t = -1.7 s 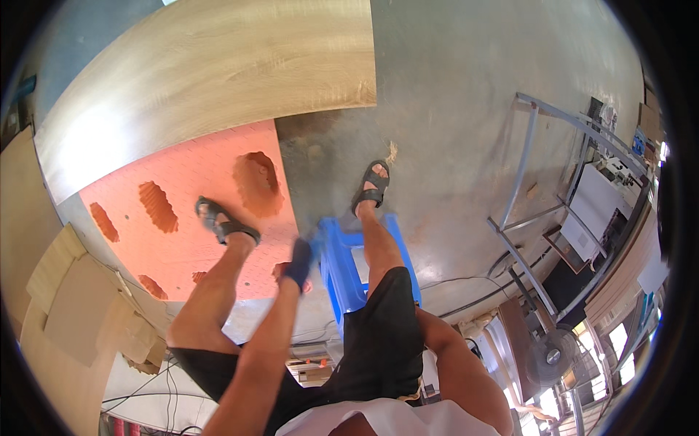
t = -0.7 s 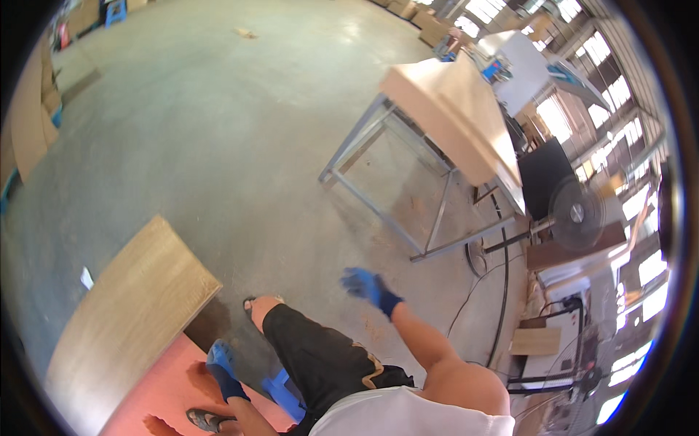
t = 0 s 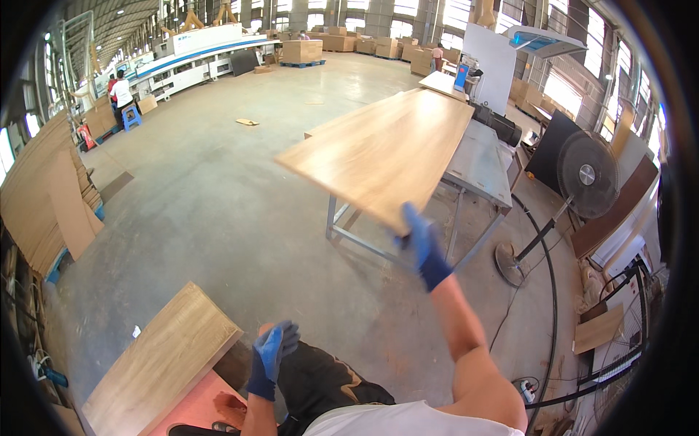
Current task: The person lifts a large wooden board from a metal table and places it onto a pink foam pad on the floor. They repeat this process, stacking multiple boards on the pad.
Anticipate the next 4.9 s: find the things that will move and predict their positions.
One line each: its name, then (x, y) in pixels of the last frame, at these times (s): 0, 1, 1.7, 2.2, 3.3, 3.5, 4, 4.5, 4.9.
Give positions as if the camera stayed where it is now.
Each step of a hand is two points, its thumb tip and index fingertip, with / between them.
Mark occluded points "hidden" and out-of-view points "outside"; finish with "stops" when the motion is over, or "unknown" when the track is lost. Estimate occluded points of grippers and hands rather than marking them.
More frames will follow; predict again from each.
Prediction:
long light wood-grain board: (393, 144) (239, 312) (164, 355) (161, 373) (152, 359) (151, 354) (150, 351) (140, 373) (140, 373)
left hand: (275, 328)/(288, 324) (170, 410)/(169, 402) (165, 431)/(164, 424) (169, 405)/(177, 410) (173, 409)/(184, 412) (159, 413)/(170, 414) (155, 413)/(166, 416) (196, 391)/(208, 393) (262, 370)/(269, 374)
right hand: (410, 206)/(398, 213) (495, 189)/(484, 187) (303, 249)/(299, 246) (256, 331)/(263, 338) (246, 331)/(251, 331) (244, 330)/(248, 330) (236, 331)/(238, 332) (237, 311)/(236, 311) (458, 221)/(446, 221)

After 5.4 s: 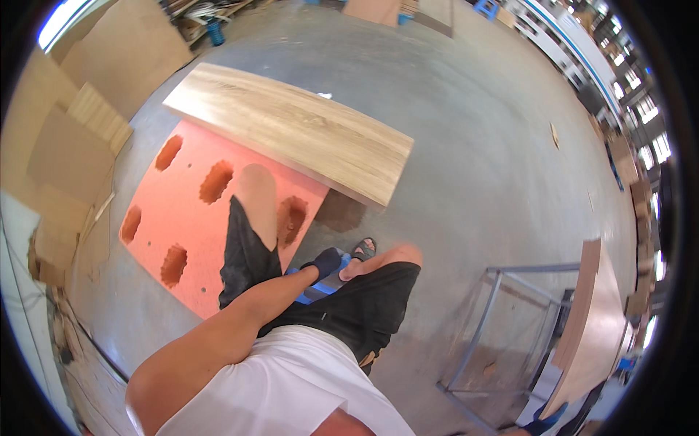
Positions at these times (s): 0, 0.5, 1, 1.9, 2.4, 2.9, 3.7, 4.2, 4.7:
long light wood-grain board: (595, 332) (571, 294) (533, 246) (421, 262) (365, 170) (313, 134) (306, 124) (297, 121) (296, 117)
left hand: (346, 257)/(344, 260) (454, 298)/(468, 283) (497, 258)/(500, 253) (280, 193)/(282, 190) (245, 150)/(251, 149) (256, 148)/(259, 153) (259, 139)/(260, 148) (263, 137)/(262, 150) (258, 140)/(256, 152)
right hand: (567, 403)/(563, 394) (536, 365)/(526, 349) (544, 384)/(548, 368) outside/(544, 431) (521, 293)/(519, 281) (399, 233)/(394, 235) (396, 215)/(394, 217) (400, 215)/(400, 217) (394, 214)/(393, 217)

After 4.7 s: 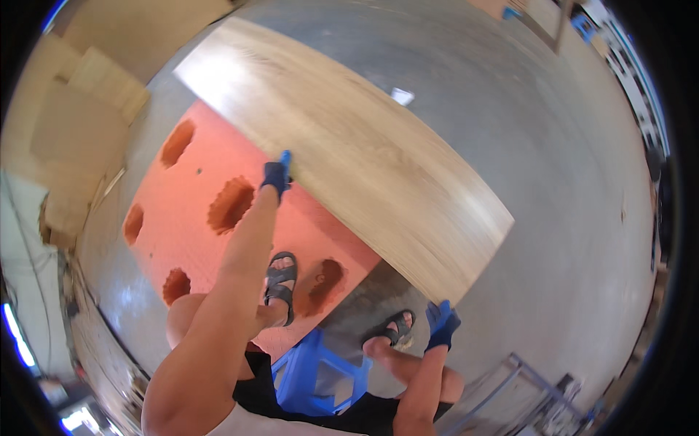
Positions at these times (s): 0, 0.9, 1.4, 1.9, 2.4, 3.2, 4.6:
long light wood-grain board: (352, 147) (420, 235) (420, 235) (420, 235) (420, 235) (420, 235) hidden
long light wood-grain board: hidden hidden hidden hidden hidden (448, 433) (370, 176)
left hand: (291, 149)/(287, 163) (378, 325)/(374, 332) (376, 336)/(374, 341) outside unknown
right hand: (447, 301)/(445, 298) outside unknown

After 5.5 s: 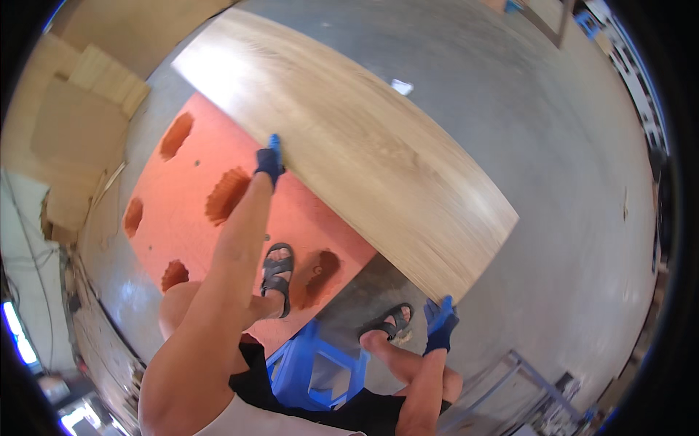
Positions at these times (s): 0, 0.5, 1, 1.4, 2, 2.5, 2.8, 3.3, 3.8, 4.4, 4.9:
long light wood-grain board: (349, 147) (337, 142) (400, 167) (235, 93) (235, 93) (235, 93) (235, 93) (235, 93) (235, 93) hidden hidden
long light wood-grain board: hidden hidden hidden hidden hidden hidden hidden outside (434, 400) (358, 171) (370, 161)
left hand: (273, 132)/(278, 147) (276, 133)/(282, 153) (310, 169)/(315, 186) (359, 284)/(352, 292) (386, 330)/(381, 337) unknown
right hand: (450, 297)/(448, 295) (451, 295)/(449, 293) (445, 293)/(436, 297) outside unknown

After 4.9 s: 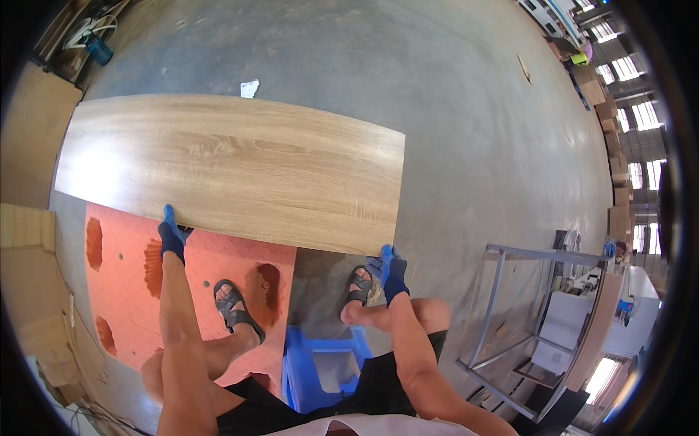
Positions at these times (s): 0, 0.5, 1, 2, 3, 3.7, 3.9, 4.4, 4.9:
long light wood-grain board: (235, 169) (208, 163) (222, 152) (312, 254) stops
long light wood-grain board: hidden hidden hidden (605, 359) (593, 382) (574, 414) (548, 424) (409, 352) (270, 226)
left hand: (169, 202)/(177, 205) (175, 191)/(181, 202) (180, 183)/(189, 194) (303, 291)/(294, 298) (376, 331)/(371, 330) outside (81, 309)/(94, 269) (209, 287)/(214, 275) (159, 234)/(165, 225)
right hand: (387, 246)/(385, 244) (391, 242)/(386, 239) (392, 248)/(386, 245) (529, 398)/(530, 386) (554, 417)/(555, 401) (548, 422)/(554, 409) (549, 424)/(553, 411) (562, 405)/(565, 391) (490, 303)/(486, 289)

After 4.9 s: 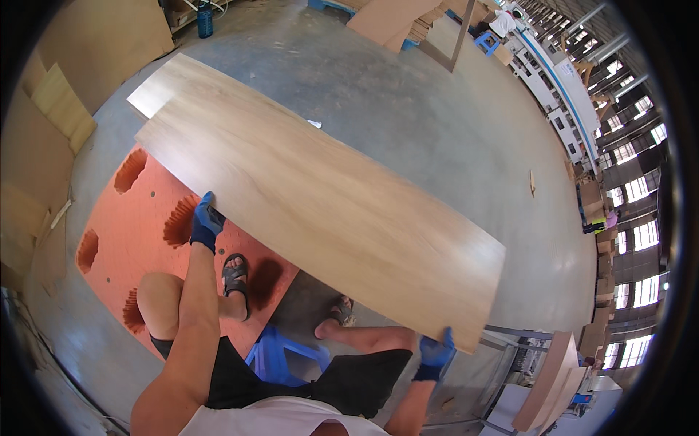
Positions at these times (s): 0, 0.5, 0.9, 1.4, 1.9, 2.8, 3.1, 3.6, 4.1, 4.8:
long light wood-grain board: (322, 207) (289, 175) (304, 168) (284, 156) (279, 157) (320, 197) stops
long light wood-grain board: hidden hidden hidden hidden hidden (556, 395) (556, 395) (543, 390) (520, 360) (445, 319)
left hand: (210, 193)/(216, 189) (221, 185)/(222, 190) (219, 170)/(218, 179) (226, 168)/(222, 176) (238, 179)/(239, 187) (296, 296)/(291, 298) (306, 289)/(301, 291) (328, 305)/(325, 310) (465, 420)/(472, 403) (268, 225)/(283, 210)
right hand: (450, 330)/(448, 321) (378, 290)/(374, 293) (374, 276)/(373, 277) (377, 274)/(374, 274) (375, 280)/(373, 282) (460, 348)/(456, 336) outside/(478, 434) outside outside/(471, 423) outside

